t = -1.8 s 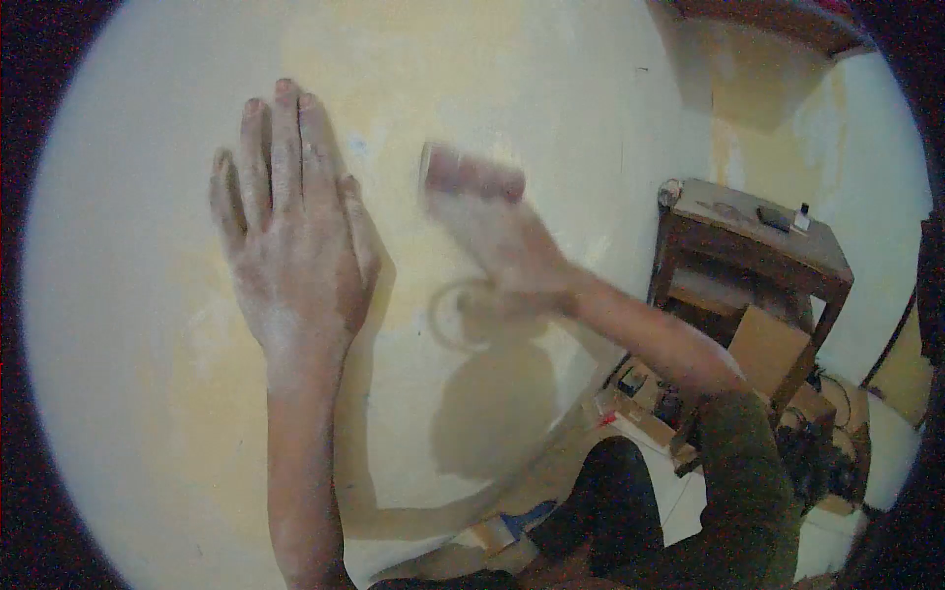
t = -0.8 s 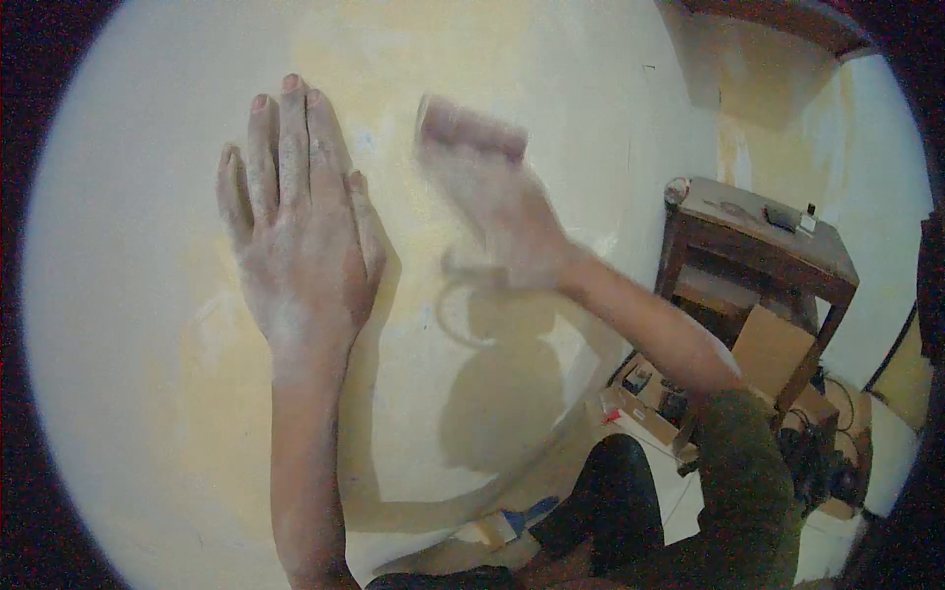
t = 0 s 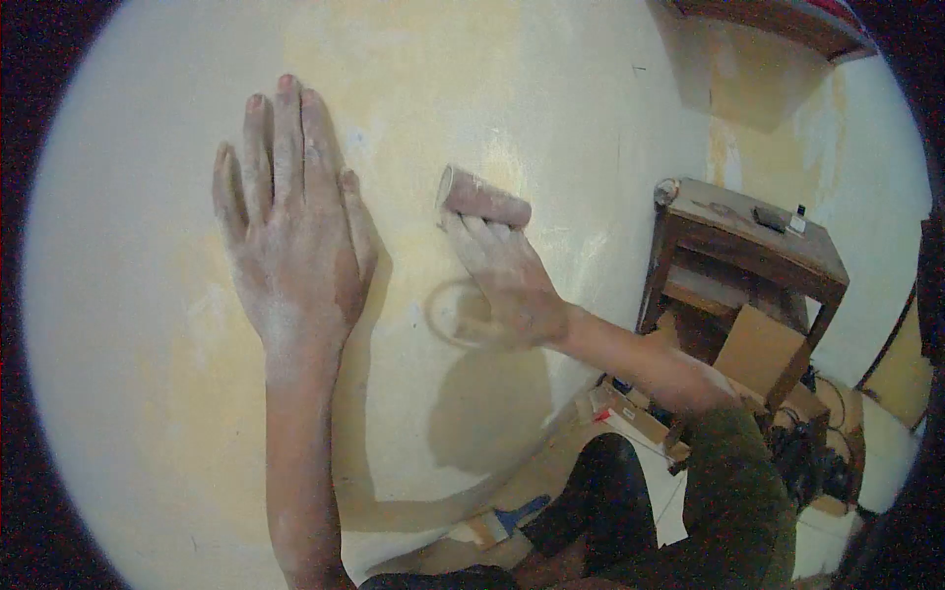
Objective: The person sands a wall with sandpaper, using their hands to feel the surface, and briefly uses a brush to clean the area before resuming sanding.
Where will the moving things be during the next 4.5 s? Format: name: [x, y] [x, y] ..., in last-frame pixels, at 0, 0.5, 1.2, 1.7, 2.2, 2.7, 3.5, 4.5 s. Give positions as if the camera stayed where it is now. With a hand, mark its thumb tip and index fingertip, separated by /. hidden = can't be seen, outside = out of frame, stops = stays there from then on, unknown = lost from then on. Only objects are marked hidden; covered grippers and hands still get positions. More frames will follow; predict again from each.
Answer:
folded reddish-brown sandpaper: [484, 198] [501, 190] [496, 55] [447, 114] [443, 199] [451, 243] [507, 89] [474, 188]
left hand: [334, 175]/[309, 94] [372, 230]/[340, 153] [381, 233]/[356, 149] [399, 317]/[347, 253] [422, 357]/[328, 290] [421, 375]/[332, 300] unknown
right hand: [450, 299]/[455, 198] [455, 302]/[470, 195] [422, 174]/[460, 51] [401, 258]/[408, 137] [413, 336]/[399, 221] [409, 359]/[407, 244] [441, 181]/[479, 82] [420, 308]/[439, 195]

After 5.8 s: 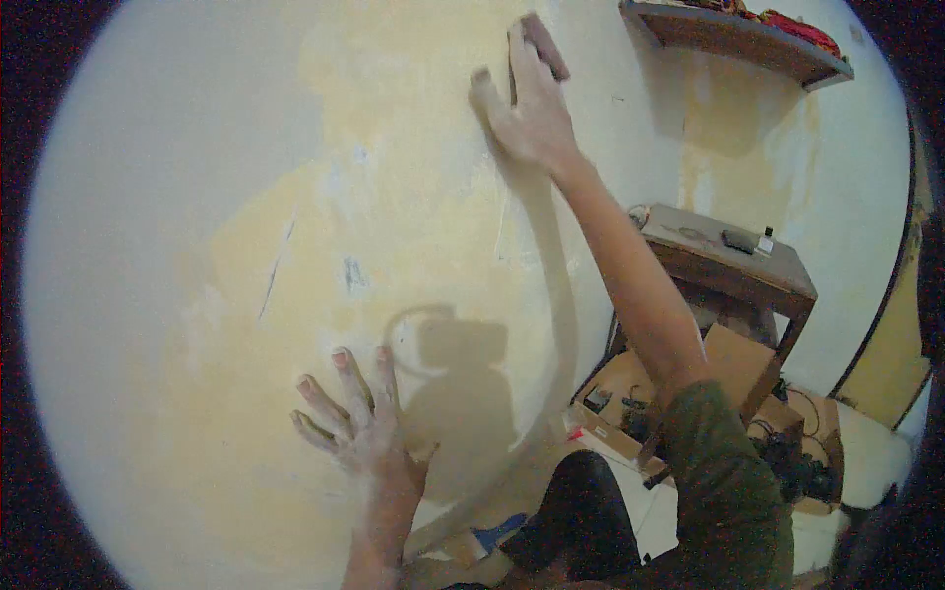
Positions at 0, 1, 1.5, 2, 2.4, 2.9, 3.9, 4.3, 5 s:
folded reddish-brown sandpaper: [543, 46] [546, 49] [544, 56] [537, 72] [552, 52] [504, 153] [469, 248] [506, 188] [483, 492]
right hand: [469, 84]/[520, 31] [479, 84]/[524, 28] [476, 104]/[520, 41] [472, 127]/[516, 55] [486, 91]/[520, 54] [452, 258]/[473, 165] [434, 341]/[434, 252] [414, 294]/[448, 175] [472, 515]/[467, 492]

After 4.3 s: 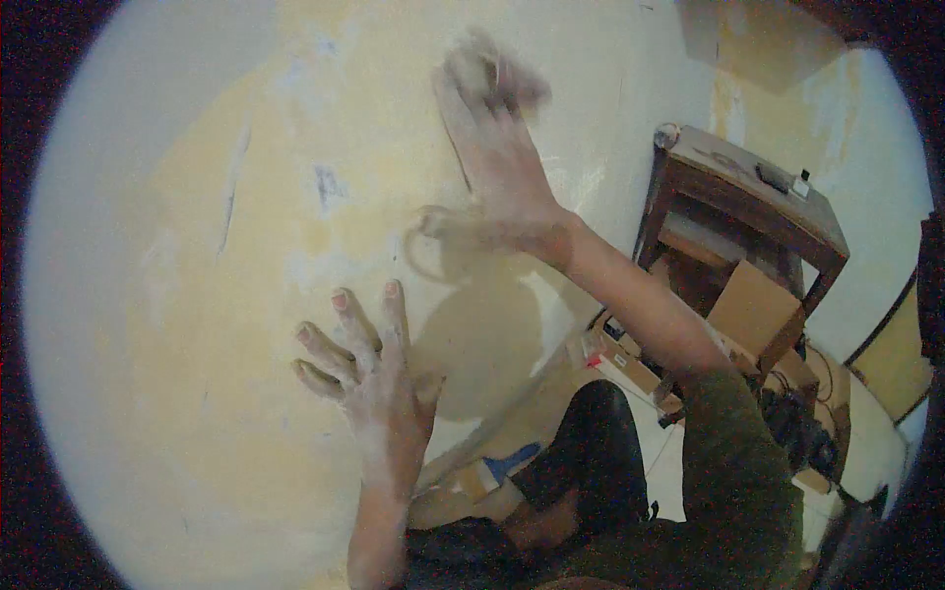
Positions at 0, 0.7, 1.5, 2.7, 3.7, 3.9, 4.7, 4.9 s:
folded reddish-brown sandpaper: [509, 74] [492, 421] [529, 451] [652, 530] [492, 468] [514, 462] [546, 430] [523, 443]
left hand: [438, 377]/[388, 288] [414, 313]/[335, 233] [588, 233]/[618, 173] [150, 398]/[65, 392] [341, 285]/[280, 215] [476, 464]/[492, 436] [530, 427]/[524, 418] [508, 440]/[498, 432]
right hand: [405, 197]/[440, 63] [479, 446]/[475, 420] [521, 454]/[515, 446] [648, 531]/[655, 515] [482, 465]/[483, 461] [515, 454]/[517, 449] [535, 420]/[531, 419] [519, 440]/[512, 431]

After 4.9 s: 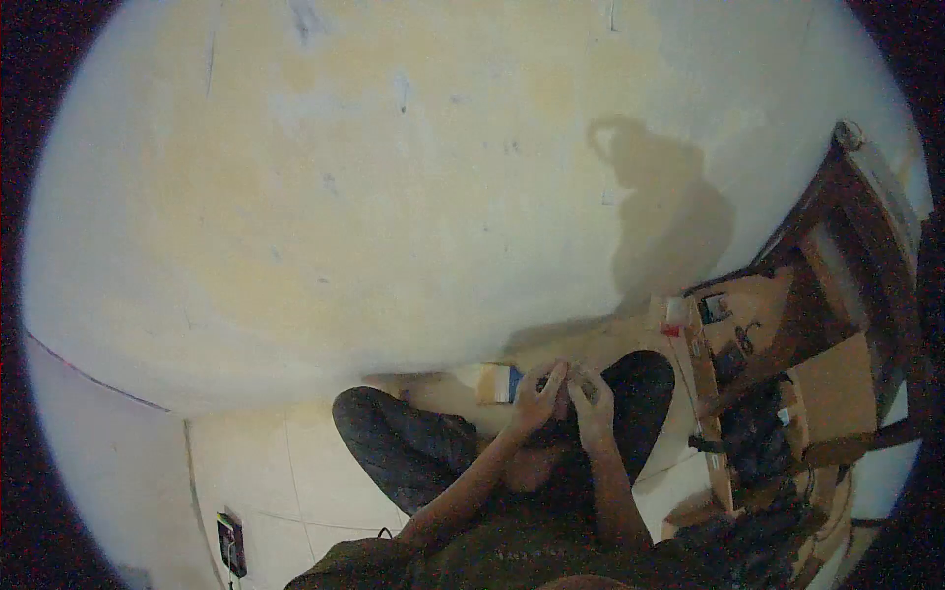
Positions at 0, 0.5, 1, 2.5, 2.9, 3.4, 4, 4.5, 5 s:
folded reddish-brown sandpaper: [576, 385] [520, 391] [521, 413] outside outside [576, 39] outside outside hidden
left hand: [564, 375]/[559, 361] [528, 392]/[524, 382] [528, 389]/[519, 388] [340, 285]/[289, 278] [345, 287]/[293, 277] [350, 278]/[303, 266] [346, 282]/[298, 273] [350, 280]/[305, 271] [369, 277]/[293, 263]
right hand: [573, 381]/[573, 367] [538, 389]/[537, 382] [529, 411]/[522, 407] outside [537, 22]/outside [558, 88]/outside unknown

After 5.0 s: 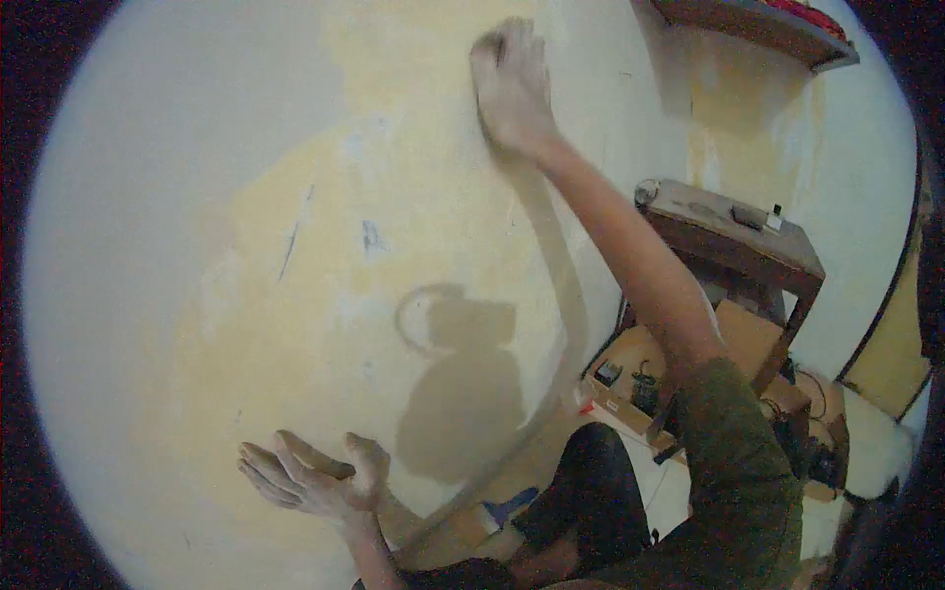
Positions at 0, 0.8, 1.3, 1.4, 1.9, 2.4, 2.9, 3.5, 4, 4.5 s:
folded reddish-brown sandpaper: [499, 47] [495, 41] [527, 36] [533, 35] [526, 46] [531, 63] [521, 56] [531, 7] [519, 83] [497, 51]
left hand: [337, 435]/[270, 430] [404, 424]/[301, 432] [412, 425]/[307, 435] [412, 423]/[307, 435] [420, 424]/[310, 438] unknown
right hand: [478, 54]/[512, 27] [475, 61]/[504, 33] [520, 20]/[551, 11] [509, 56]/[533, 37] [506, 61]/[540, 29] [517, 74]/[537, 34] [507, 58]/[532, 26] [509, 17]/[515, 11] [499, 102]/[530, 50] [469, 96]/[506, 30]

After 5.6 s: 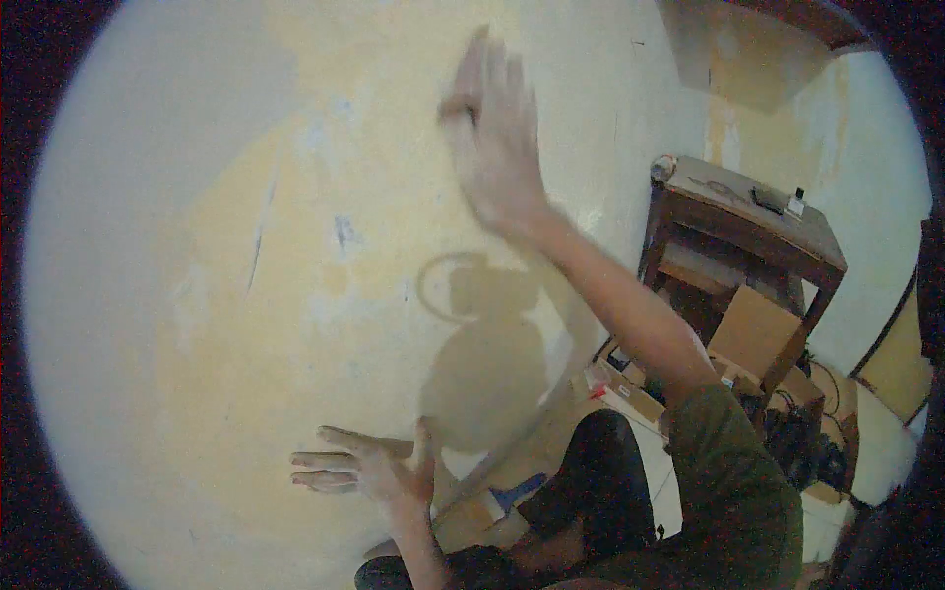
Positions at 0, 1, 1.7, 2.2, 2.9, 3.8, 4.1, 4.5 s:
folded reddish-brown sandpaper: [468, 86] [437, 197] [440, 79] [392, 193] [469, 41] [416, 136] [401, 169] [375, 171]
right hand: [452, 115]/[478, 50] [442, 192]/[442, 126] [417, 115]/[453, 35] [392, 224]/[385, 146] [451, 94]/[485, 19] [474, 42]/outside [428, 160]/[410, 116] [404, 165]/[379, 104]

